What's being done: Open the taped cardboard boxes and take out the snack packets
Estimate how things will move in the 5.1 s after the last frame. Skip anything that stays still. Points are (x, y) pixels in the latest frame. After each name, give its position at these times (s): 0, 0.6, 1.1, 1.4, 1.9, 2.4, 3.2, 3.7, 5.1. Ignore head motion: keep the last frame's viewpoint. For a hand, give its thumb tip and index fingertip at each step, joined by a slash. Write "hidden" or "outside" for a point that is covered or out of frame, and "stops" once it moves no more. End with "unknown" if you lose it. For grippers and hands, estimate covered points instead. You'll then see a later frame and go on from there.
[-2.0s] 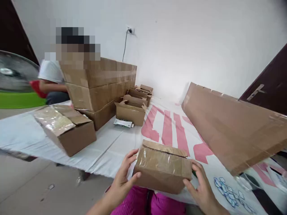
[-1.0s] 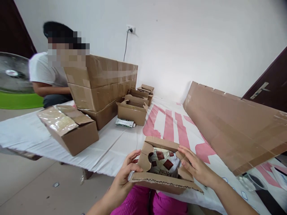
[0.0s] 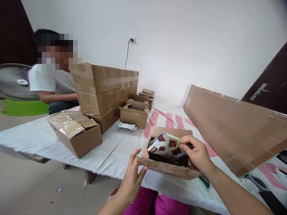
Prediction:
small cardboard box with taped flaps: (170, 155) (158, 156) (158, 154) (157, 154) (157, 154) (158, 156) (160, 155) (161, 154) (161, 152)
white snack packet with brown squares: (167, 147) (188, 138) (181, 140) (186, 147) stops
left hand: (145, 164)/(146, 159) (141, 152)/(141, 150) (142, 148)/(141, 140) (142, 147)/(139, 138) (142, 151)/(140, 142) (142, 153)/(141, 144) (142, 153)/(142, 144) (144, 151)/(143, 142) (146, 150)/(146, 143)
right hand: (180, 143)/(181, 145) (194, 135)/(197, 140) (181, 144)/(184, 141) (184, 151)/(183, 149) (172, 156)/(171, 159) (166, 158)/(167, 163) (164, 160)/(161, 164) (156, 184)/(157, 186) (161, 161)/(161, 163)

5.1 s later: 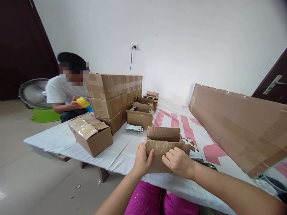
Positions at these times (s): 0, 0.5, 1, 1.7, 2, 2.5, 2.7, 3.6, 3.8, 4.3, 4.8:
small cardboard box with taped flaps: (166, 150) (165, 150) (164, 145) (164, 145) (164, 145) (164, 145) (164, 145) (164, 145) (165, 145) (167, 146) (169, 147)
left hand: (152, 149)/(152, 142) (152, 146)/(151, 137) (152, 133)/(151, 126) (153, 133)/(151, 126) (153, 133)/(151, 127) (153, 134)/(151, 127) (152, 134)/(151, 127) (154, 134)/(153, 127) (153, 135)/(152, 127) (157, 137)/(155, 129) (158, 141)/(157, 132)
right hand: (167, 158)/(167, 161) (170, 153)/(170, 158) (173, 151)/(174, 147) (173, 145)/(171, 142) (181, 142)/(177, 144) (179, 143)/(175, 145) (179, 142)/(175, 145) (182, 144)/(178, 149) (181, 144)/(177, 149) (180, 138)/(176, 145) (176, 148)/(174, 153)

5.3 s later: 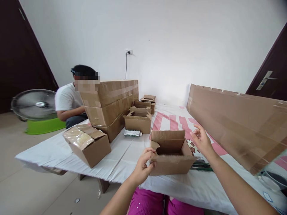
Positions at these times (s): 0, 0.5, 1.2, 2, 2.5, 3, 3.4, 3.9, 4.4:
small cardboard box with taped flaps: (170, 154) (172, 174) (177, 180) (178, 178) (176, 180) (177, 177) (177, 178) (179, 181) (187, 195)
left hand: (158, 162)/(157, 163) (148, 163)/(149, 151) (155, 178)/(159, 167) (159, 182)/(163, 171) (156, 174)/(157, 165) (157, 174)/(157, 165) (156, 173)/(158, 165) (157, 179)/(163, 172) (156, 183)/(163, 178)
right hand: (191, 133)/(193, 126) (193, 167)/(188, 168) (196, 192)/(192, 177) (187, 165)/(185, 170) (198, 176)/(198, 183) (199, 169)/(190, 157) (192, 166)/(190, 170) (192, 188)/(192, 193) (176, 195)/(178, 199)

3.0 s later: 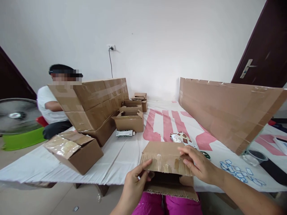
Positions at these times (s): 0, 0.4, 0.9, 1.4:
small cardboard box with taped flaps: (168, 170) (169, 170) (170, 173) (177, 185)
left hand: (149, 169)/(150, 161) (149, 169)/(150, 161) (149, 174)/(155, 167) (148, 179)/(155, 173)
right hand: (187, 158)/(179, 148) (181, 157)/(180, 161) (182, 177)/(182, 181) (166, 187)/(168, 190)

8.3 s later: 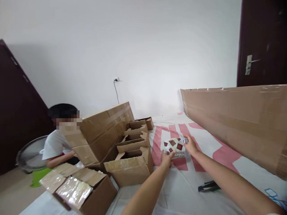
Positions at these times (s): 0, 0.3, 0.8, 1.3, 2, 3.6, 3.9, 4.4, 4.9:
small cardboard box with taped flaps: (130, 167) (130, 167) (130, 167) (132, 157) (136, 142) (134, 140) stops
white snack packet with brown squares: (175, 148) (174, 175) (131, 184) (130, 174) (135, 155) (128, 149) stops
cardboard box with shiny tape: (85, 192) (85, 192) (85, 192) (85, 192) (85, 192) (85, 192) (87, 196) (153, 193) (171, 188)
narrow taped cardboard box: (57, 178) (57, 178) (57, 178) (57, 178) (57, 178) hidden (56, 186) (74, 183) outside
right hand: (183, 141)/(183, 136) (184, 166)/(182, 157) (173, 198)/(168, 191) (174, 199)/(169, 194) (174, 200)/(169, 195) outside/(135, 177) outside/(110, 170) (172, 207)/(171, 164) (187, 199)/(190, 165)

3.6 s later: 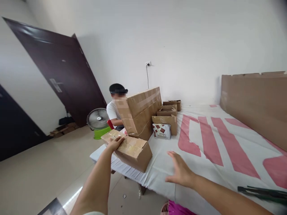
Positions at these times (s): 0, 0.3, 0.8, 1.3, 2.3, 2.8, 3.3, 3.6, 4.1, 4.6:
cardboard box with shiny tape: (134, 152) (134, 154) (191, 172) (212, 175) (222, 193) (220, 187) (217, 187) (217, 185) (220, 185) (219, 187)
narrow taped cardboard box: hidden (114, 141) (124, 143) (152, 176) (159, 150) stops
green utility knife: (262, 194) (262, 194) (262, 194) (262, 194) (269, 195) (278, 185) (213, 170) (227, 174) (277, 185) (286, 207)
right hand: (167, 181)/(168, 153) (139, 175)/(148, 141) (210, 192)/(209, 154) (227, 192)/(236, 162) (266, 199)/(257, 187) (282, 192)/(279, 183) (220, 172)/(202, 166) (235, 175)/(218, 169) outside/(274, 178) outside/(269, 190)

